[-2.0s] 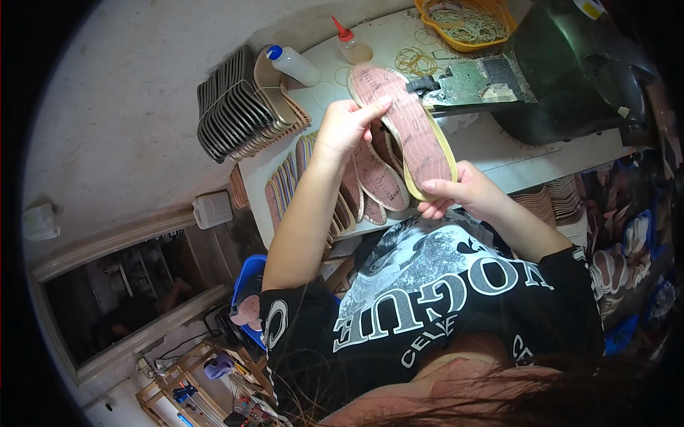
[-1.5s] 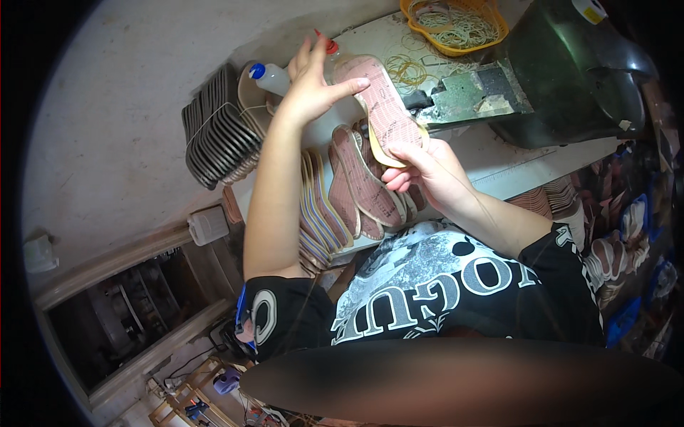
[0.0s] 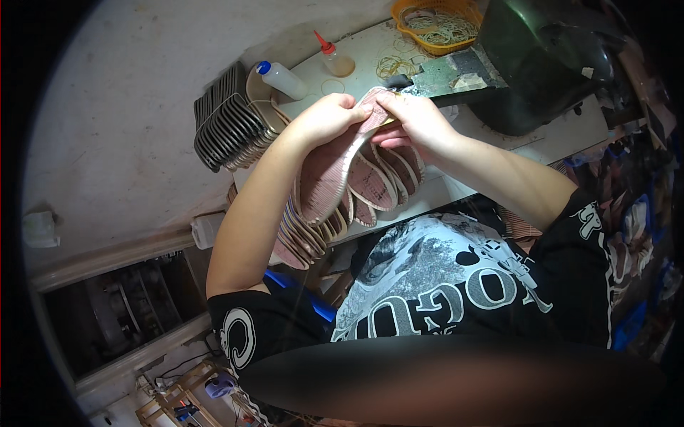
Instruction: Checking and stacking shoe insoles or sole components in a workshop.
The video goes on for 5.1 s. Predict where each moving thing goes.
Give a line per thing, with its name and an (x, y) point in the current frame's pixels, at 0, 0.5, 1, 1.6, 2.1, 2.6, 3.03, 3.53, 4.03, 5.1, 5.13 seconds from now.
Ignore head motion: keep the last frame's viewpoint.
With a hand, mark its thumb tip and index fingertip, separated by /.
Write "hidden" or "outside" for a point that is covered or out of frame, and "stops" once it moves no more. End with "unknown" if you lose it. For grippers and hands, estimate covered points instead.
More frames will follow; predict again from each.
pink insole with folded edge trim: (342, 155) (408, 148) (391, 118) (354, 181) (357, 156) (357, 156) (358, 159) (342, 167) (370, 158) (344, 159) (340, 160)
left hand: (369, 112)/(358, 125) (382, 100)/(372, 129) (362, 76)/(350, 102) (342, 134)/(365, 138) (342, 146)/(351, 128) (364, 155)/(362, 142) (364, 157)/(362, 143) (344, 160)/(341, 149) (345, 118)/(345, 113) (317, 184)/(302, 181) (324, 194)/(306, 193)
right hand: (383, 95)/(373, 111) (391, 121)/(386, 133) (409, 120)/(403, 134) (358, 187)/(367, 198) (384, 166)/(383, 155) (381, 164)/(390, 162) (375, 164)/(381, 158) (364, 169)/(368, 164) (393, 182)/(384, 148) (368, 195)/(393, 191) (371, 198)/(396, 192)

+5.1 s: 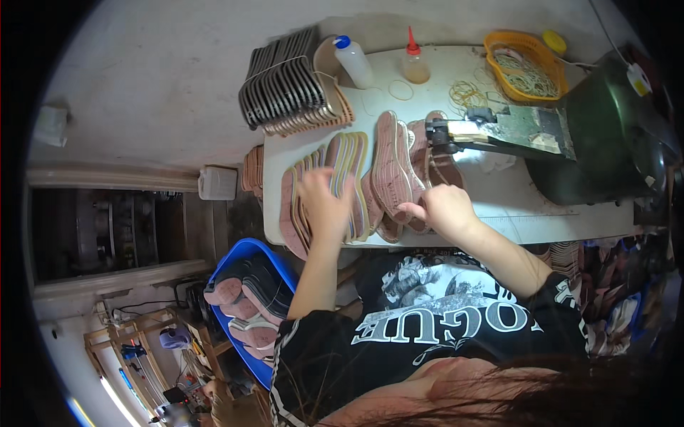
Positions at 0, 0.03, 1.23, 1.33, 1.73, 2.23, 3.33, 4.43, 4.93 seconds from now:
pink insole with folded edge trim: (393, 168) (388, 166) (376, 187) stops
pink insole with folded edge trim: hidden hidden (407, 207) (412, 203) (430, 205) (424, 182) (442, 134) (400, 138) (445, 179)
left hand: (353, 183)/(338, 174) (356, 194)/(337, 187) (406, 207)/(379, 167) (411, 203)/(394, 166) (442, 220)/(432, 199) (447, 168)/(422, 136) (441, 77)/(415, 79) (434, 124)/(411, 123) (444, 128)/(425, 160)
right hand: (403, 212)/(426, 215) (403, 216)/(429, 217) (422, 250)/(420, 232) (428, 253)/(423, 234) (448, 233)/(428, 229) (447, 218)/(438, 222) (456, 176)/(437, 184) (465, 130)/(443, 137) (448, 180)/(438, 175)

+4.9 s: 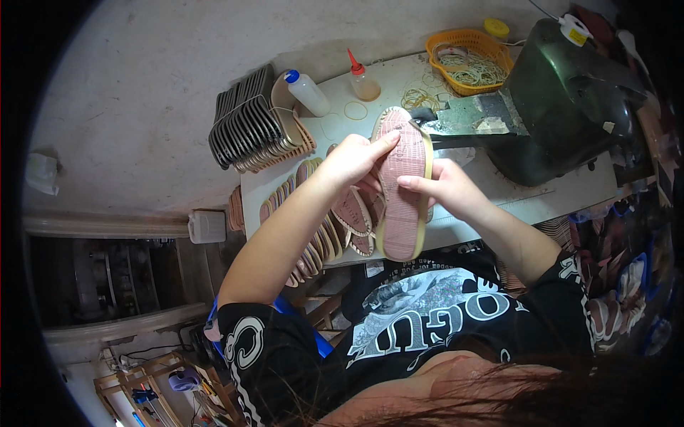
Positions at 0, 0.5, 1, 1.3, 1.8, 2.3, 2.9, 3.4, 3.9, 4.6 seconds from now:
pink insole with folded edge trim: (404, 184) (407, 168) (399, 143) (390, 117) (382, 124) (351, 162) (412, 182) (399, 151) (349, 190) (359, 207)
left hand: (395, 136)/(385, 170) (389, 142)/(381, 159) (378, 108)/(362, 136) (386, 117)/(395, 83) (391, 132)/(385, 115) (391, 139)/(376, 146) (403, 138)/(386, 167) (388, 101)/(377, 123) (338, 235)/(323, 234) (347, 248)/(341, 253)
right hand: (403, 183)/(397, 181) (426, 200)/(423, 208) (406, 183)/(397, 187) (395, 157)/(385, 160) (403, 141)/(386, 146) (410, 132)/(392, 148) (420, 199)/(417, 209) (406, 163)/(396, 170) (369, 225)/(374, 191) (391, 247)/(367, 235)

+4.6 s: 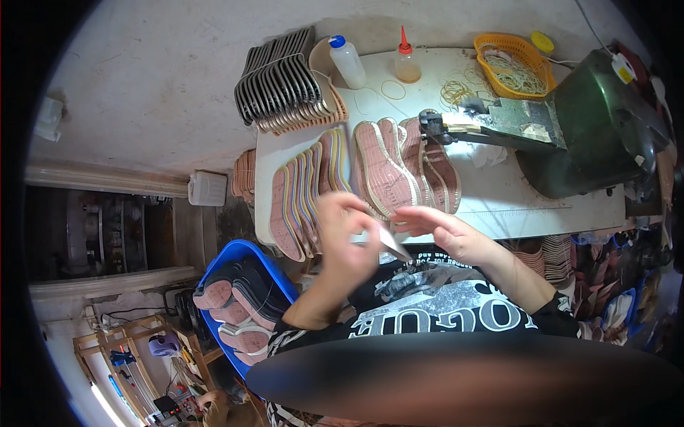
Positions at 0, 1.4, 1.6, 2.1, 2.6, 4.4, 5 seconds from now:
pink insole with folded edge trim: (383, 237) (428, 129) (440, 139) (444, 126) (432, 115) (448, 159) (452, 133)
left hand: (377, 226)/(371, 231) (439, 106)/(435, 99) (441, 103)/(433, 98) (445, 87)/(436, 95) (446, 121)/(444, 100) (441, 123)/(421, 129) (432, 90)/(407, 105)
right hand: (428, 231)/(401, 216) (446, 200)/(441, 199) (457, 179)/(444, 174) (451, 176)/(436, 182) (450, 139)/(433, 146) (452, 146)/(442, 149) (460, 169)/(445, 177)

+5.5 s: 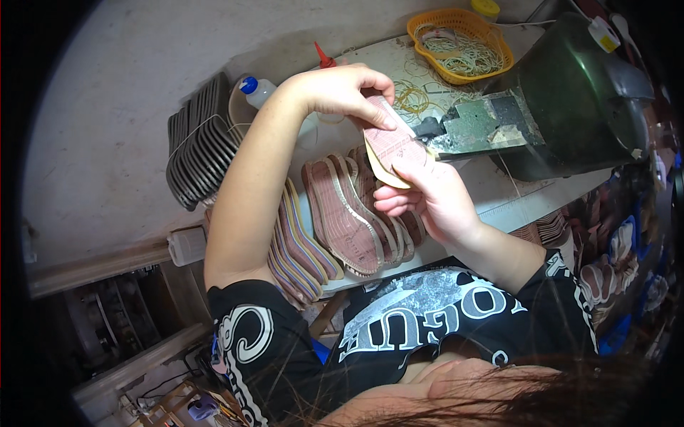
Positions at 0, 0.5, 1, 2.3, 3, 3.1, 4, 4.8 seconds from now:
pink insole with folded edge trim: (387, 133) (358, 156) (358, 212) (385, 237) (372, 148) (380, 141) (351, 186) (402, 218)
left hand: (391, 127)/(387, 110) (371, 147)/(355, 147) (375, 206)/(371, 198) (405, 237)/(401, 210) (382, 154)/(359, 131) (387, 148)/(366, 128) (380, 157)/(356, 164) (398, 159)/(391, 186)
right hand: (406, 160)/(386, 173) (411, 149)/(385, 166) (404, 210)/(391, 225) (451, 220)/(444, 209) (398, 186)/(371, 183) (402, 175)/(374, 173) (411, 151)/(387, 173) (408, 158)/(393, 175)

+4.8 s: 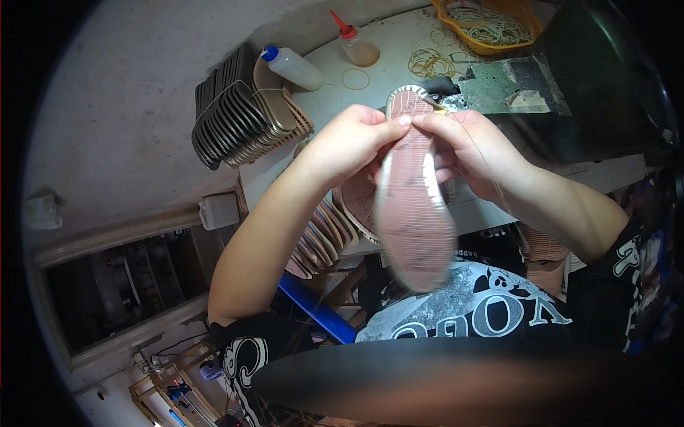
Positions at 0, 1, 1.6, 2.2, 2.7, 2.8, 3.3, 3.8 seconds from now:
pink insole with folded edge trim: (413, 184) (368, 174) (406, 212) (420, 207) (417, 208) (412, 208) (405, 179) (438, 140)
left hand: (411, 121)/(405, 150) (357, 127)/(368, 113) (423, 197)/(412, 173) (430, 187)/(421, 174) (424, 182)/(440, 204) (421, 180)/(436, 203) (385, 133)/(378, 119) (419, 68)/(397, 81)
right hand: (419, 119)/(405, 138) (404, 216)/(411, 212) (445, 206)/(453, 199) (452, 185)/(453, 178) (448, 187)/(450, 180) (443, 190)/(442, 173) (465, 182)/(442, 171) (474, 156)/(445, 157)

